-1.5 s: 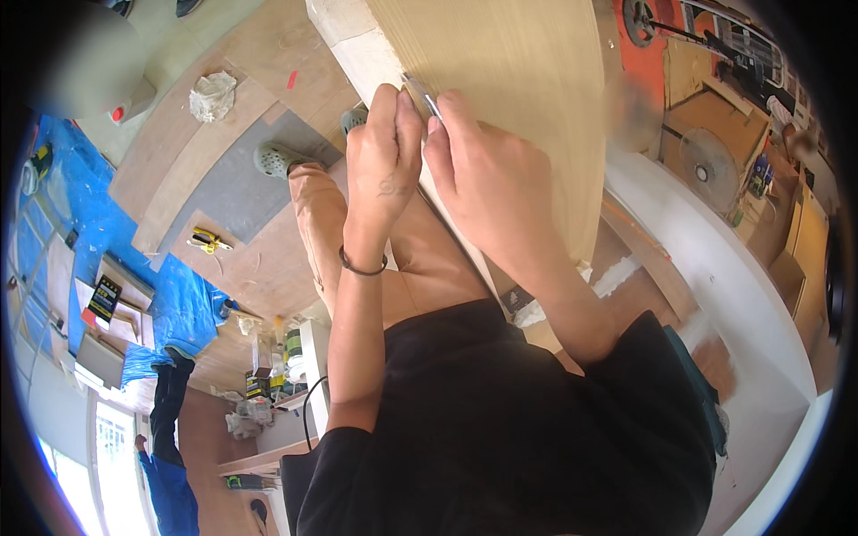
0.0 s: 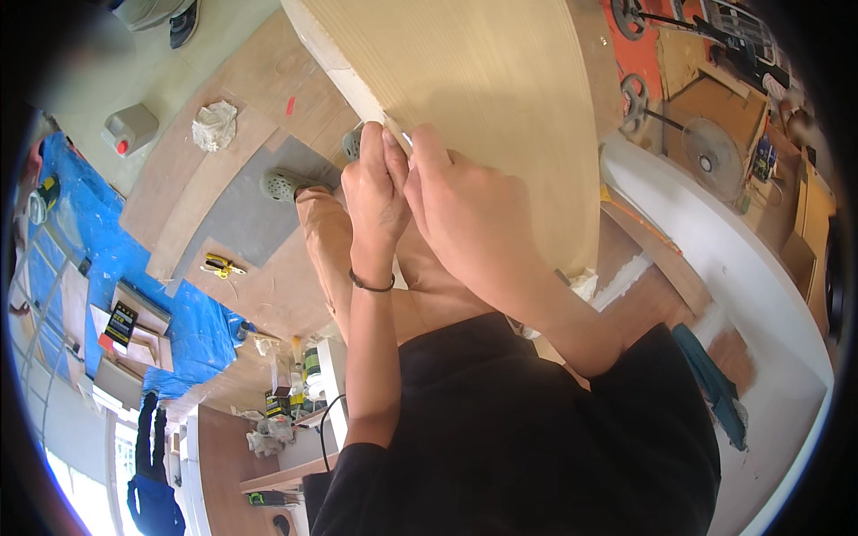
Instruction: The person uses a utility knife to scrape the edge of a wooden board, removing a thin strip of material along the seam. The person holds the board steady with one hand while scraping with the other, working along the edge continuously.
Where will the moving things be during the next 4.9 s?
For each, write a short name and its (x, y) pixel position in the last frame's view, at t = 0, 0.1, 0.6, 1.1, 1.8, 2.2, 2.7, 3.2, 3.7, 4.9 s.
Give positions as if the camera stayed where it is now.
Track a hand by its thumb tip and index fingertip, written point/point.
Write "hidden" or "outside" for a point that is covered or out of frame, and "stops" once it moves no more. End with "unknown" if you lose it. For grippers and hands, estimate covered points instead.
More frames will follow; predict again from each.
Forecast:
utility knife: (401, 134) (401, 133) (398, 127) (401, 118) (410, 133) (413, 134) (408, 133) (401, 124) (419, 142) (425, 151)
thin wood veneer strip: (385, 123) (385, 122) (387, 123) (397, 123) (395, 123) (396, 123) (398, 125) (404, 135) (403, 132) (412, 141)
left hand: (389, 132)/(389, 150) (389, 133)/(389, 149) (395, 134)/(393, 152) (408, 136)/(402, 155) (397, 132)/(399, 158) (398, 133)/(401, 157) (402, 135)/(402, 160) (414, 145)/(407, 164) (408, 141)/(404, 162) (415, 153)/(411, 172)
right hand: (414, 172)/(431, 164) (408, 168)/(430, 164) (401, 167)/(427, 163) (400, 150)/(429, 154) (418, 174)/(434, 163) (421, 173)/(434, 161) (408, 158)/(435, 168) (404, 157)/(431, 157) (417, 174)/(439, 171) (432, 188)/(448, 175)

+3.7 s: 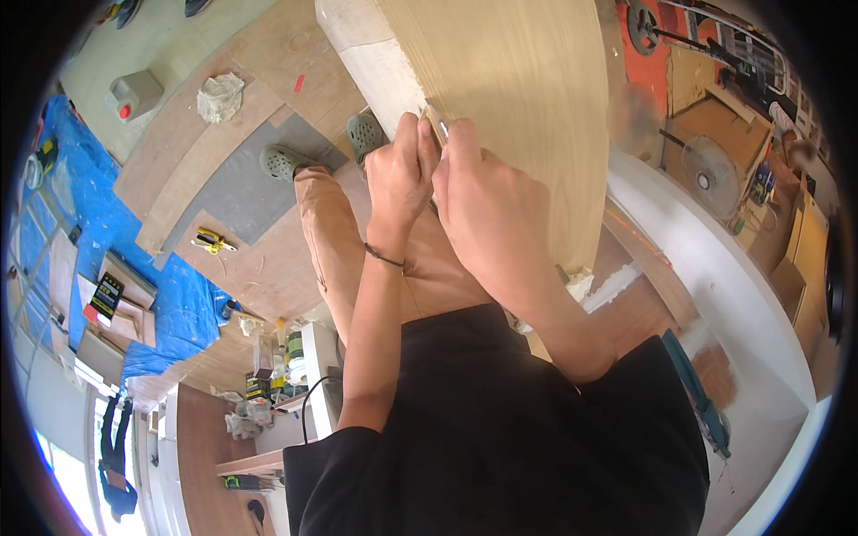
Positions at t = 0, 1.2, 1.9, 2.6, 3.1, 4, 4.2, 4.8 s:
utility knife: (441, 123) (445, 134) (447, 137) (449, 142) (448, 146) (445, 142) (443, 129) (452, 153)
thin wood veneer strip: (421, 114) (427, 124) (430, 128) (428, 129) (431, 139) (427, 138) (431, 135) (432, 144)
left hand: (425, 124)/(418, 144) (429, 136)/(423, 155) (428, 139)/(424, 160) (427, 141)/(424, 163) (427, 150)/(421, 168) (425, 150)/(423, 168) (427, 152)/(424, 167) (430, 155)/(426, 174)
right hand: (435, 154)/(458, 154) (448, 170)/(466, 160) (452, 173)/(468, 163) (453, 177)/(466, 161) (452, 179)/(467, 167) (449, 181)/(463, 165) (448, 177)/(464, 164) (457, 192)/(470, 171)

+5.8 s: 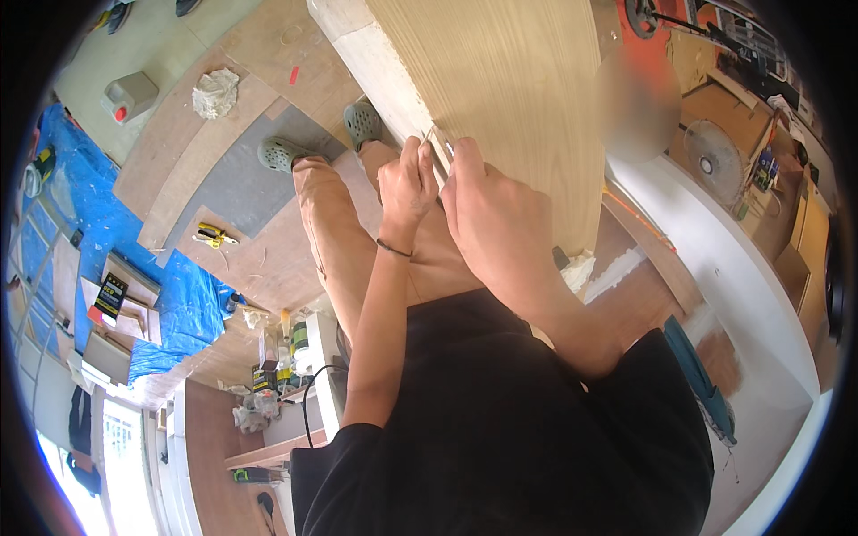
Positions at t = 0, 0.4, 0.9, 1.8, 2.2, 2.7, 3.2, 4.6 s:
left hand: (424, 144)/(421, 162) (424, 149)/(420, 166) (426, 152)/(421, 167) (429, 152)/(422, 168) (429, 147)/(424, 159) (429, 146)/(423, 158) (431, 152)/(427, 162) (448, 143)/(427, 128)

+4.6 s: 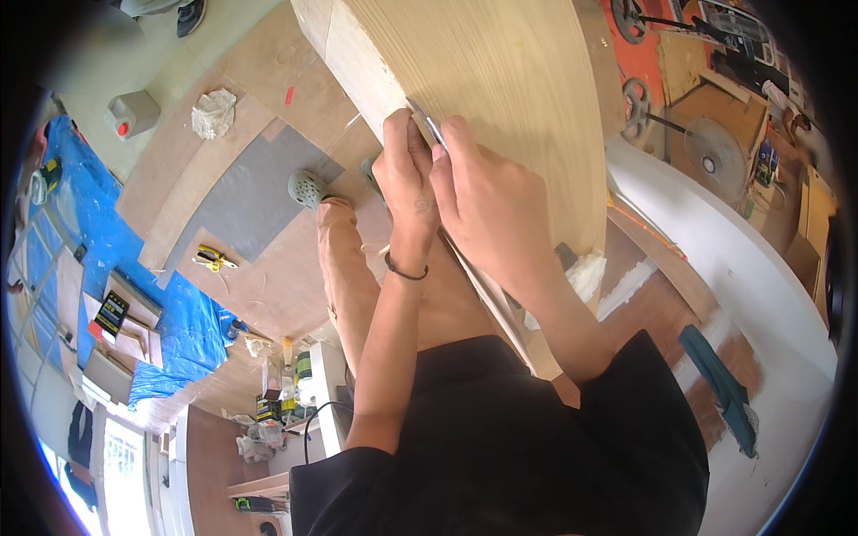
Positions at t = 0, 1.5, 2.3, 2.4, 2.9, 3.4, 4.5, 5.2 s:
utility knife: (430, 126) (423, 125) (445, 142) stops
thin wood veneer strip: (409, 111) (375, 226) (377, 236) stops
left hand: (433, 132)/(410, 118) (421, 148)/(414, 128) (420, 132)/(415, 118) (419, 135)/(415, 119) (430, 136)/(418, 122) (426, 136)/(416, 125) stops
right hand: (439, 157)/(449, 140) (437, 168)/(450, 151) (455, 174)/(465, 162) (452, 171)/(463, 159) stops

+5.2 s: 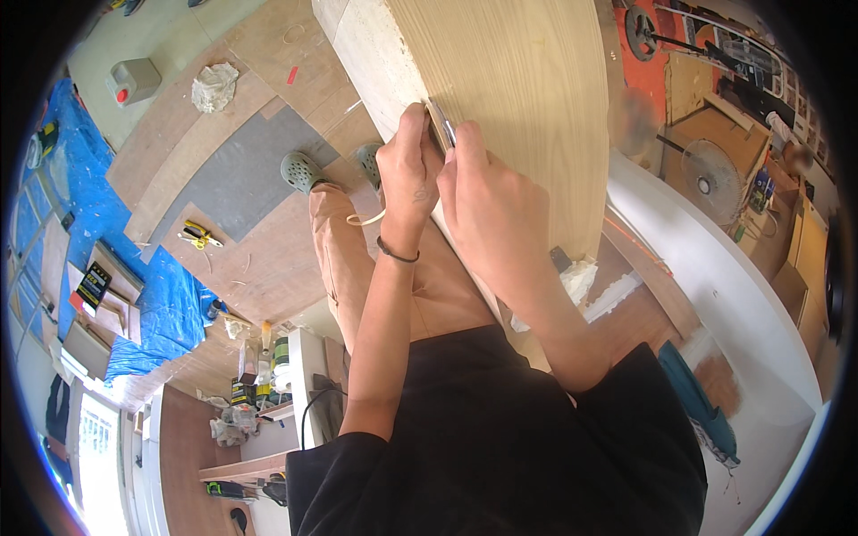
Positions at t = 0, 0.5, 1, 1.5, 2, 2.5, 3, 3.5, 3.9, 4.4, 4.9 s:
utility knife: (446, 129) (446, 120) (446, 114) (454, 136) (452, 132) (454, 122) (465, 141) (463, 138) (465, 138) (459, 132) (468, 140)
thin wood veneer strip: (370, 221) (376, 219) (385, 227) (381, 229) (380, 229) (382, 232) (384, 235) (384, 236) (385, 234) (387, 237) (387, 242)
left hand: (426, 129)/(424, 109) (440, 129)/(428, 114) (437, 141)/(434, 125) (430, 133)/(429, 121) (440, 136)/(430, 117) (434, 141)/(437, 125) (437, 143)/(438, 133) (435, 151)/(440, 133) (438, 150)/(441, 133) (437, 152)/(442, 137) (439, 157)/(441, 142)
right hand: (450, 163)/(463, 149) (451, 162)/(464, 139) (453, 152)/(466, 140) (459, 169)/(470, 157) (456, 164)/(469, 152) (459, 160)/(472, 148) (467, 174)/(481, 163) (467, 168)/(479, 161) (467, 171)/(481, 160) (463, 165)/(477, 153) (468, 173)/(483, 164)

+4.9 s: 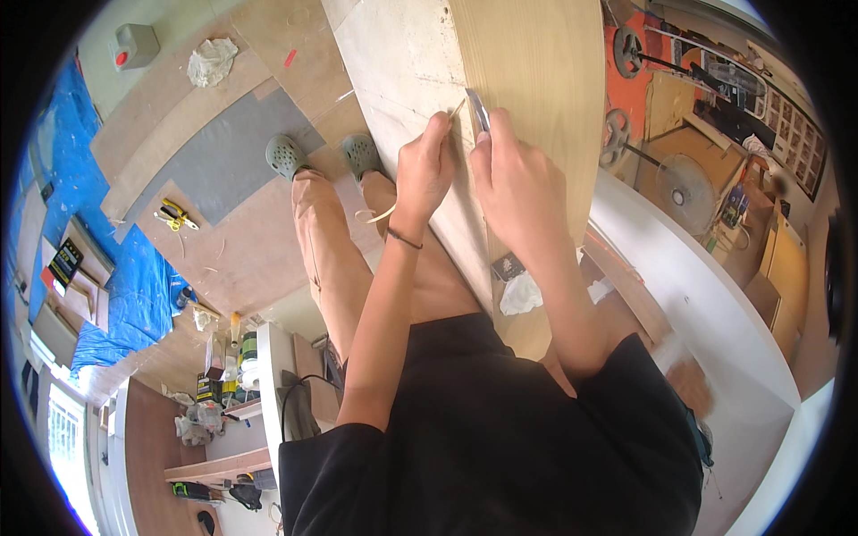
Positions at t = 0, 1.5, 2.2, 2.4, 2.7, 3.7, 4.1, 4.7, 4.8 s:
utility knife: (480, 114) (481, 127) (472, 115) (479, 127) (477, 134) (497, 153) (479, 148) (468, 145) (469, 145)
thin wood veneer strip: (383, 214) (384, 221) (393, 238) (384, 231) (386, 233) (366, 286) (453, 119) (465, 282) (469, 282)
left hand: (442, 135)/(447, 121) (438, 143)/(443, 131) (442, 150)/(446, 141) (437, 149)/(441, 140) (439, 152)/(442, 140) (451, 130)/(452, 118) (448, 131)/(448, 123) stops
right hand: (478, 145)/(492, 138) (481, 156)/(492, 150) (475, 147)/(488, 137) (482, 155)/(494, 148) (478, 163)/(488, 150) (490, 172)/(503, 171) (474, 167)/(487, 166) stops

